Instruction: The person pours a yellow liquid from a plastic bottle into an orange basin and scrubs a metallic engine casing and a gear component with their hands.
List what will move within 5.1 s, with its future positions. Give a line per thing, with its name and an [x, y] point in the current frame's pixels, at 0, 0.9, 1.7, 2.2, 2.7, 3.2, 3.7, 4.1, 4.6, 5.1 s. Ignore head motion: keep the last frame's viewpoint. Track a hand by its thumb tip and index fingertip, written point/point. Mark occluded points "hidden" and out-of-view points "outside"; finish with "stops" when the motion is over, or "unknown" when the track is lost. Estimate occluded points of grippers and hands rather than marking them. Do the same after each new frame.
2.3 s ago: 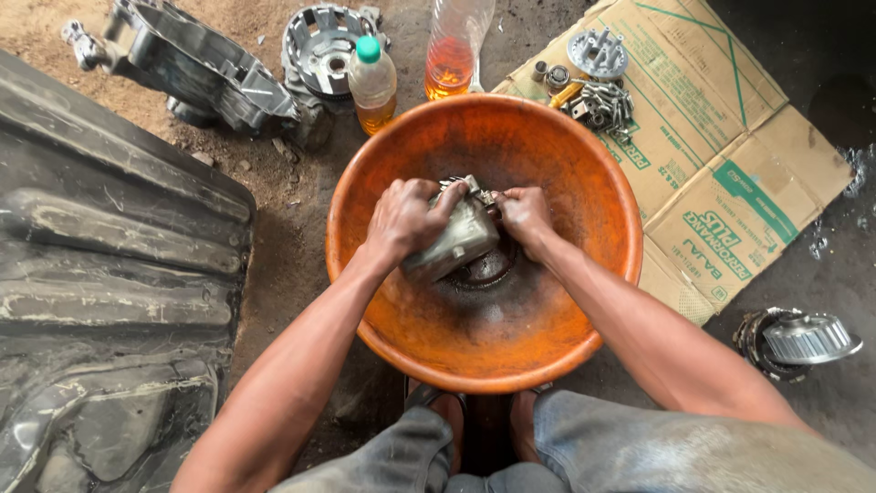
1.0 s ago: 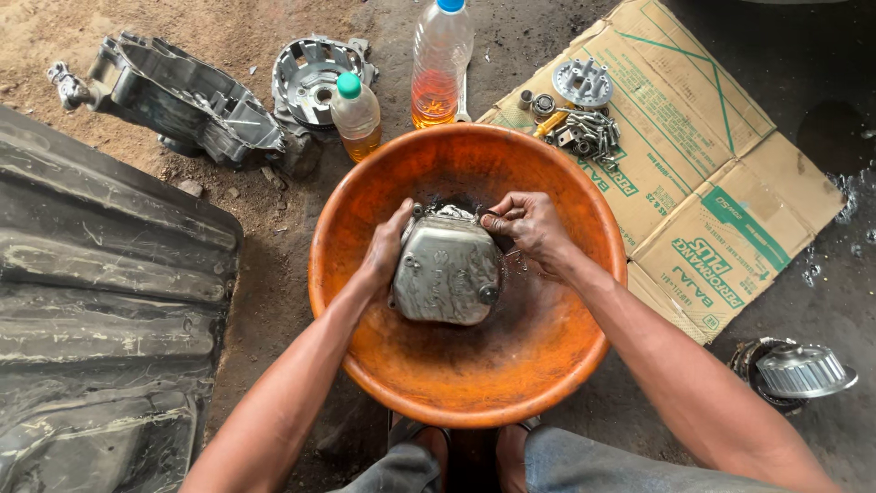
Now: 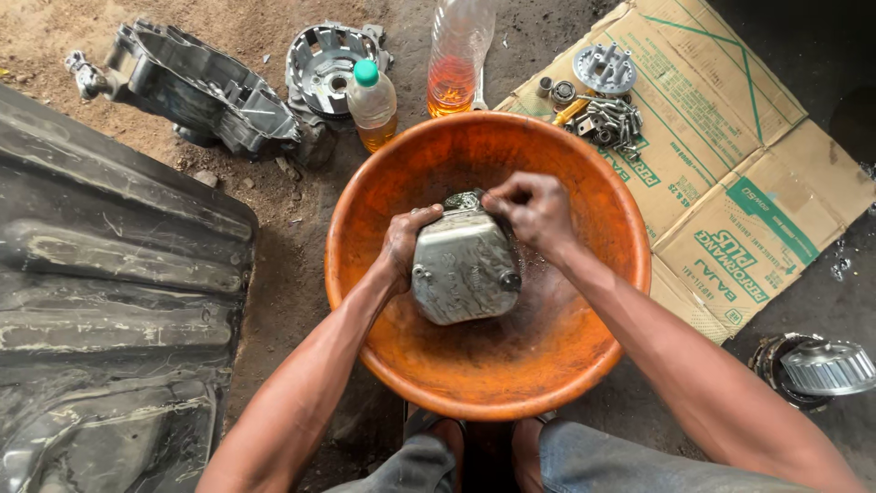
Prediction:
silver metal engine cover: [464, 268] [433, 264] [454, 244] [458, 230] [456, 220] [453, 213] [453, 205] [447, 217] [464, 269] [475, 250]
small dark abrasive strip: hidden hidden hidden [524, 223] [518, 212] [517, 213] [528, 251] stops
left hand: [436, 206]/[449, 218] [404, 208]/[431, 221] [413, 188]/[433, 197] [414, 222]/[449, 214] [410, 247]/[439, 249] [392, 208]/[406, 256] [436, 243]/[410, 240] [433, 259]/[405, 250] [465, 346]/[444, 326] [449, 252]/[415, 244]
right hand: [489, 203]/[493, 203] [485, 233]/[485, 232] [493, 184]/[490, 186] [514, 197]/[505, 199] [508, 187]/[506, 210] [512, 189]/[511, 218] [538, 206]/[531, 208] [521, 231]/[519, 221] [540, 243]/[531, 242] [555, 221]/[556, 226]

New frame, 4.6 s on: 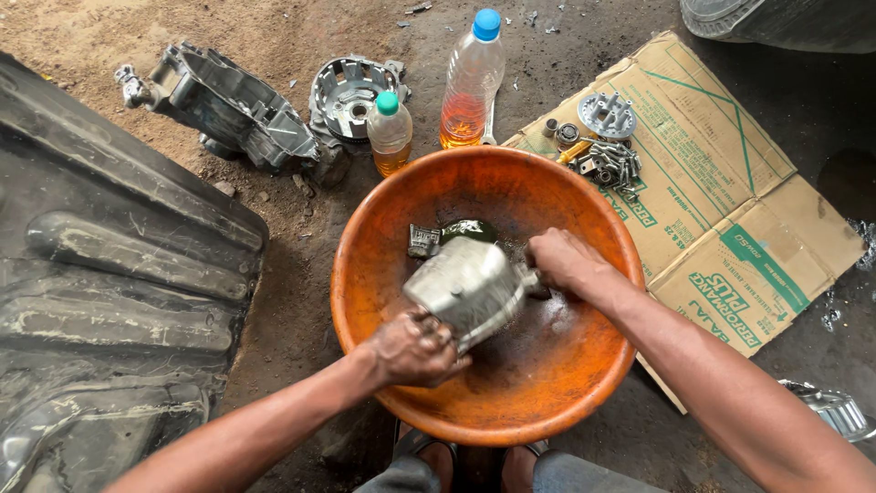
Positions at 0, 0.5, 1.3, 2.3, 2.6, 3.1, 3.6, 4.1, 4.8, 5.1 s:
green-capped plastic bottle: [389, 134] [389, 134] [394, 131] [427, 139] [467, 212] stops
left hand: [464, 365]/[445, 343] [455, 271]/[422, 260] [419, 127]/[393, 98] [446, 126]/[435, 103] [492, 210]/[483, 179] [495, 216]/[484, 179] [495, 216]/[486, 181] [497, 218]/[485, 183] [491, 208]/[482, 187] [499, 222]/[485, 194]
right hand: [542, 271]/[534, 268] [559, 250]/[559, 256] [563, 262]/[563, 257] [534, 233]/[536, 226] [526, 216]/[511, 204] [508, 192]/[507, 183] [500, 188]/[501, 182] [504, 189]/[501, 187] [491, 195]/[488, 198] [492, 206]/[490, 191]

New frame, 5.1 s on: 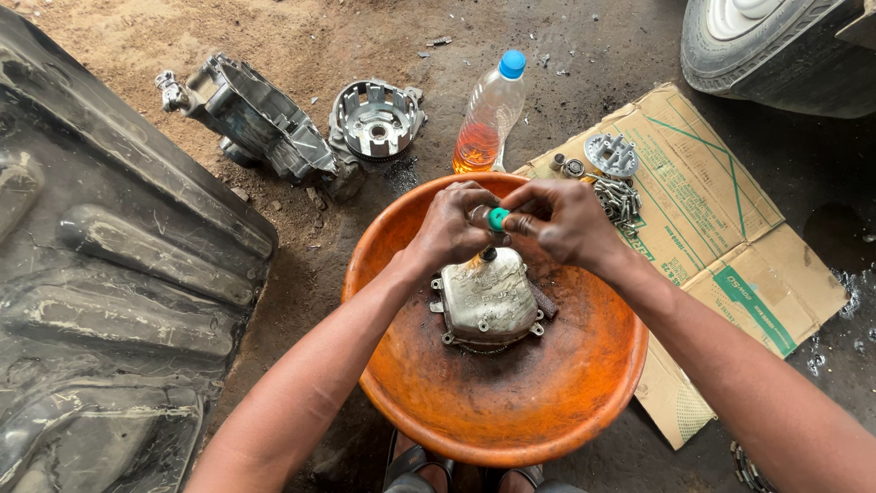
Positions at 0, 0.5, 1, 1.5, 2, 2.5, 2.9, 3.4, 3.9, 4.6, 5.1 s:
right hand: [507, 227]/[506, 212] [507, 219]/[509, 218] [497, 220]/[512, 211] [490, 220]/[518, 210] [489, 222]/[524, 214] [494, 213]/[521, 217] [490, 220]/[525, 218] [495, 220]/[524, 220] [495, 218]/[522, 224] [509, 221]/[524, 222] [514, 212]/[524, 222]

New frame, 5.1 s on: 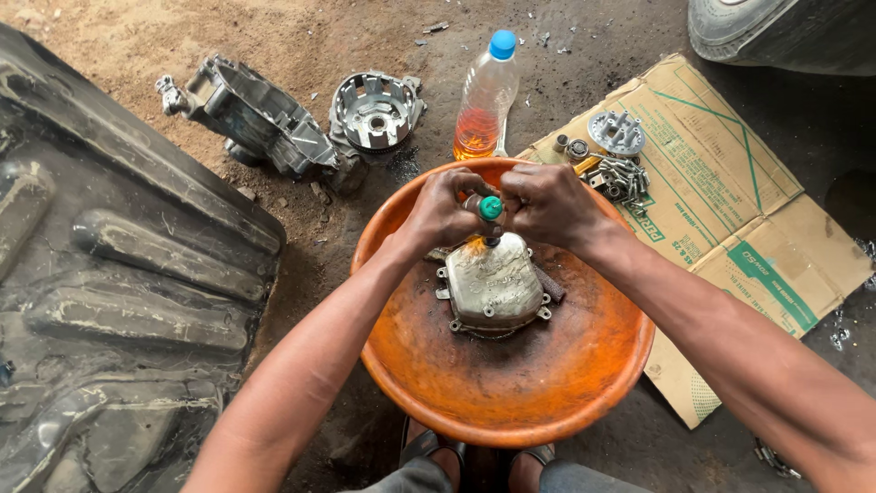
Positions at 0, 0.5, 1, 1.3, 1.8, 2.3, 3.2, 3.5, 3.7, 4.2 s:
green-capped plastic bottle: [482, 225] [480, 224] [481, 227] [477, 225] [520, 237] [557, 194] [584, 170] [583, 162] [565, 170] [565, 185]
left hand: [498, 232]/[489, 204] [498, 232]/[490, 201] [501, 238]/[495, 206] [493, 236]/[489, 203] [519, 255]/[533, 232] [509, 262]/[499, 230] [506, 218]/[501, 247] [494, 200]/[525, 233] [506, 228]/[516, 235] [508, 234]/[519, 234]
right hand: [507, 195]/[517, 205] [518, 189]/[522, 202] [534, 188]/[533, 210] [573, 231]/[556, 236] [530, 187]/[510, 197] [552, 187]/[555, 156] [597, 149]/[610, 149] [608, 139]/[617, 117] [580, 125]/[598, 95] [605, 129]/[604, 123]

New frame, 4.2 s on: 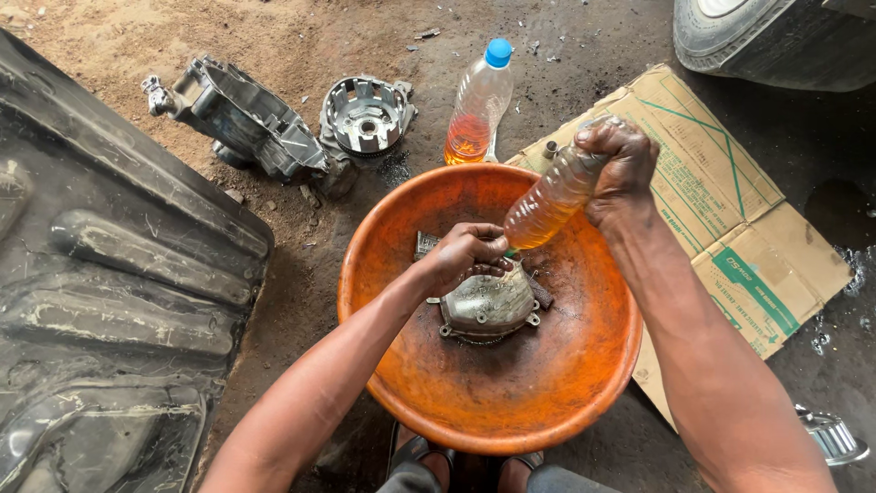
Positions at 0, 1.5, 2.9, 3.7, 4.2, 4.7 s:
green-capped plastic bottle: [557, 193] [589, 160] stops
left hand: [500, 241]/[511, 241] [500, 239]/[496, 248] [487, 210]/[468, 220] [487, 209]/[505, 247] [503, 234]/[496, 246] [495, 243]/[504, 225]
right hand: [596, 139]/[596, 132] [640, 112]/[651, 113] [648, 120]/[656, 126] [632, 116]/[647, 115] [632, 123]/[645, 118] [626, 132]/[639, 121]

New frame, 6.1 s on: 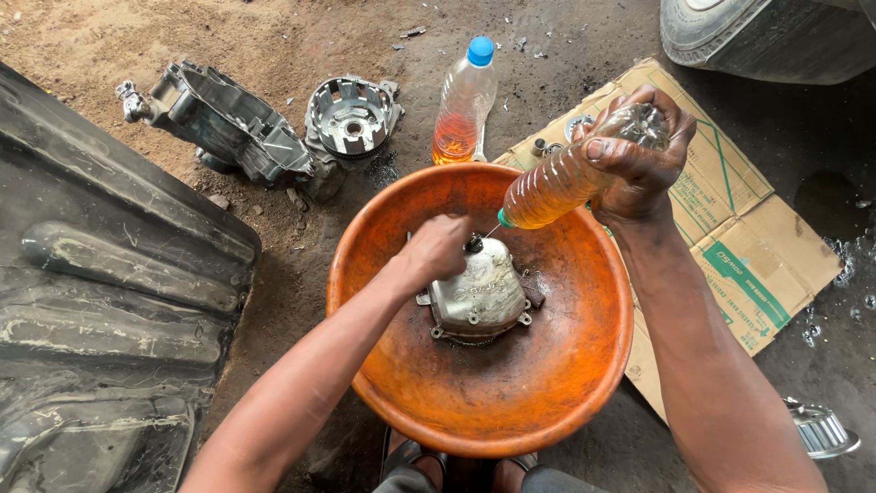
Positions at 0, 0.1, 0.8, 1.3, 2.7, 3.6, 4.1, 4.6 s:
silver metal engine cover: [478, 289] [478, 289] [485, 286] [470, 284] [446, 281] [462, 275] [466, 274] [472, 275]
green-capped plastic bottle: [579, 171] [580, 171] [588, 172] [604, 174] [558, 169] [589, 159] [604, 155] [604, 143]
left hand: [451, 249]/[460, 239] [445, 242]/[452, 243] [478, 244]/[480, 247] [448, 271]/[465, 267] [423, 252]/[418, 275] [430, 241]/[416, 271] [435, 241]/[421, 273] [445, 238]/[437, 262]
right hand: [599, 146]/[618, 128] [600, 148]/[617, 127] [613, 147]/[647, 102] [654, 137]/[659, 127] [646, 71]/[620, 80] [681, 66]/[655, 81] [706, 54]/[675, 72] [703, 47]/[666, 68]

